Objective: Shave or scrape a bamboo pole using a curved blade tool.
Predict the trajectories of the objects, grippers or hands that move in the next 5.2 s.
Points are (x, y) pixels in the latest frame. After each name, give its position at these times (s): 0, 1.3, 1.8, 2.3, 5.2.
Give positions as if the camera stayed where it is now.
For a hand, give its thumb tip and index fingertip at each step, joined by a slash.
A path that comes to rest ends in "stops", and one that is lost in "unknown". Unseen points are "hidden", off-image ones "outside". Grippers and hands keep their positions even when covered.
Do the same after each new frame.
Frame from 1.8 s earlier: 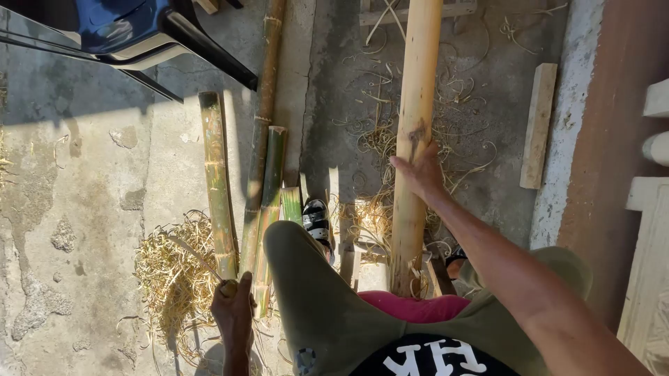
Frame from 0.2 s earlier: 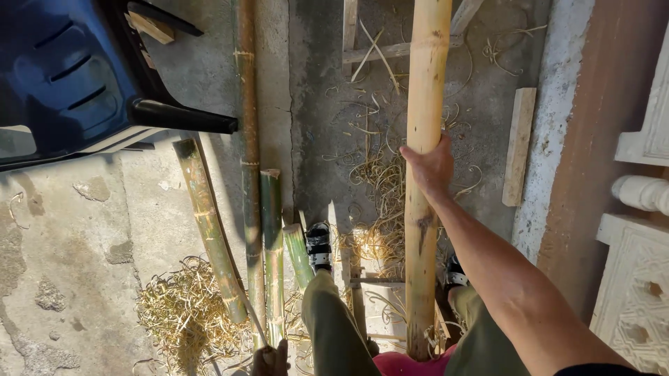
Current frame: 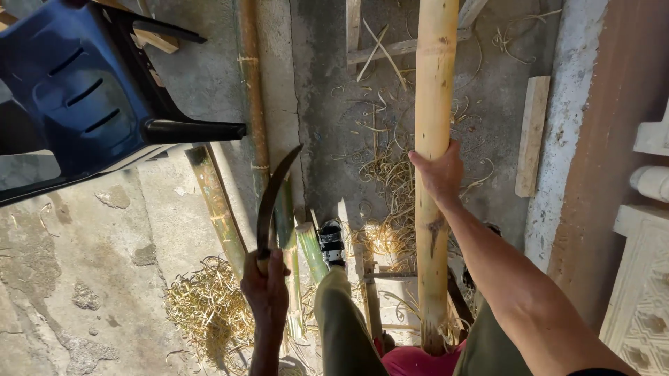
thick shaved bamboo pole: (434, 157) (409, 143) (406, 142) (428, 148) (462, 177)
curved blade with wooden handle: (267, 214) hidden outside (276, 192) hidden
right hand: (410, 155)/(438, 146) (401, 193)/(430, 180) (400, 193)/(428, 179) (413, 202)/(439, 188) (446, 173)/(448, 170)

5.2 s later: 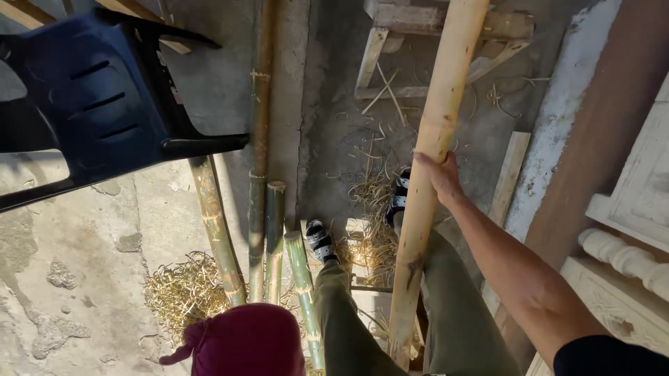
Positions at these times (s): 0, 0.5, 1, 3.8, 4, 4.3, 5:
thick shaved bamboo pole: (430, 162) (414, 122) (409, 100) hidden hidden (347, 187) (328, 195)
curved blade with wooden handle: hidden (168, 296) (174, 232) outside outside outside outside
pink knotted cushion: hidden (221, 268) (219, 218) outside outside outside outside
right hand: (417, 156)/(420, 155) (400, 133)/(407, 121) (389, 127)/(390, 128) unknown

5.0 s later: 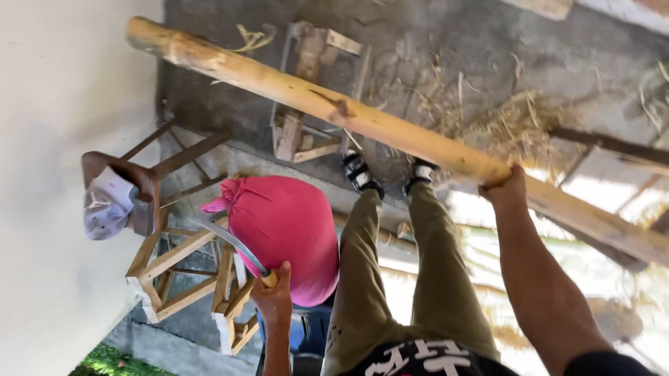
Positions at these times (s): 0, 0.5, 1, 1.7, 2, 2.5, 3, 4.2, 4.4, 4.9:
thick shaved bamboo pole: (450, 155) (433, 161) (449, 148) (432, 147) (432, 147) (432, 147) (432, 147) (432, 147) (310, 83) (250, 85)
curved blade with wooden handle: (240, 248) (237, 249) (270, 243) (317, 117) (261, 121) (291, 134) (296, 129) (304, 131) (292, 143) (291, 129)
pink knotted cushion: (282, 235) (280, 226) (301, 230) (356, 153) (342, 111) (347, 117) (342, 126) (340, 126) (332, 141) (333, 118)
left hand: (288, 265)/(284, 274) (284, 266)/(278, 278) (311, 265)/(305, 274) (325, 179)/(310, 187) (299, 127)/(297, 138) (318, 123)/(323, 138) (327, 125)/(329, 140) (333, 128)/(335, 145) (312, 131)/(322, 141) (316, 121)/(326, 133)
right hand: (518, 166)/(502, 166) (496, 162)/(484, 167) (521, 162)/(507, 171) (394, 160)/(382, 128) (381, 106)/(398, 99) (326, 132)/(303, 78) (336, 136)/(308, 85) (349, 135)/(338, 96) (313, 119)/(322, 82) (259, 112)/(253, 95)

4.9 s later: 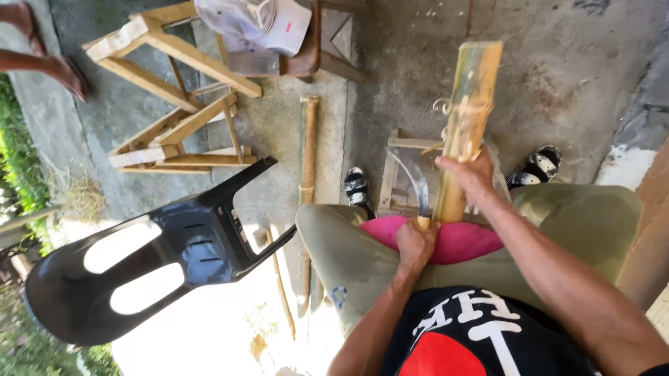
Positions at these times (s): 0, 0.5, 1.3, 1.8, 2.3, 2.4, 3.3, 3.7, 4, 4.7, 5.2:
thick shaved bamboo pole: (464, 141) (467, 137) (469, 155) stops
curved blade with wooden handle: (418, 186) (429, 168) (423, 175) (424, 182) (421, 174) (420, 175) (420, 179) (412, 177) (405, 177) (405, 178) (391, 179)
pink knotted cushion: (444, 240) (457, 237) (457, 246) (459, 250) (457, 247) (457, 246) (460, 247) (452, 246) (452, 245) (453, 246) (454, 251)
curly bamboo shaving: hidden hidden (533, 78) outside (638, 42) stops
left hand: (438, 223)/(424, 228) (445, 214)/(432, 215) (448, 211)/(436, 220) (448, 212)/(436, 220) (445, 209)/(434, 219) (446, 209)/(436, 221) (446, 211)/(437, 226) (438, 210)/(430, 221) (435, 203)/(432, 219) (435, 206)/(431, 220) (432, 199)/(430, 212)
right hand: (438, 162)/(453, 143) (443, 127)/(454, 110) (511, 99)/(519, 125) outside (500, 113)/(511, 130) (523, 83)/(528, 97) (491, 135)/(494, 108) (597, 67)/(611, 45) (461, 129)/(451, 101) (479, 141)/(501, 149) (501, 89)/(537, 61)

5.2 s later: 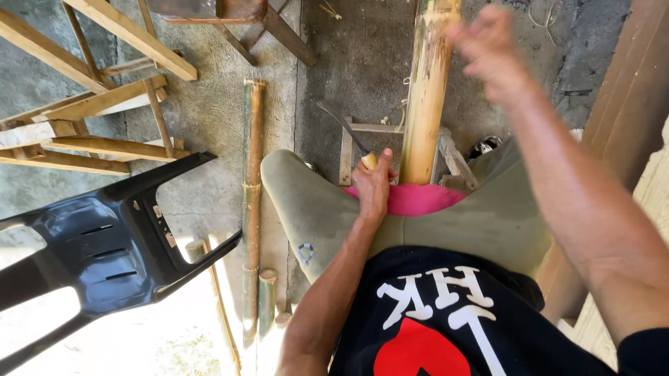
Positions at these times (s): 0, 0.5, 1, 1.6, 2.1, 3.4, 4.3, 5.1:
thick shaved bamboo pole: (426, 99) (430, 71) (434, 99) (417, 120) stops
curved blade with wooden handle: (350, 136) (373, 124) (362, 140) (417, 82) (431, 124) (431, 116) hidden (427, 112)
left hand: (390, 154)/(388, 169) (405, 157)/(388, 165) (383, 137)/(370, 143) (369, 106)/(379, 90) (404, 101)/(398, 104) (395, 82)/(395, 86) unknown
right hand: (454, 31)/(481, 14) (407, 79)/(434, 62) (410, 89)/(441, 74) (487, 77)/(466, 88) (465, 107)/(462, 112) (466, 94)/(466, 102) (480, 30)/(473, 49) (461, 84)/(459, 97)

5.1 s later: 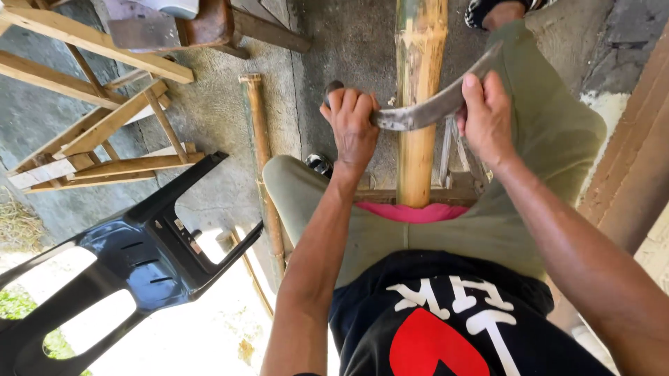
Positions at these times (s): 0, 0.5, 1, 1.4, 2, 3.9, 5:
curved blade with wooden handle: (423, 113) (425, 71) (442, 53) (432, 100) (437, 53) outside (417, 40)
left hand: (373, 89)/(369, 98) (376, 49)/(385, 52) (397, 34)/(402, 42) (400, 76)/(404, 81) (393, 18)/(401, 27) outside (366, 18)/(372, 25)
right hand: (466, 70)/(466, 84) (496, 24)/(482, 43) (517, 13)/(498, 28) (498, 64)/(478, 83) (508, 24)/(487, 40) unknown

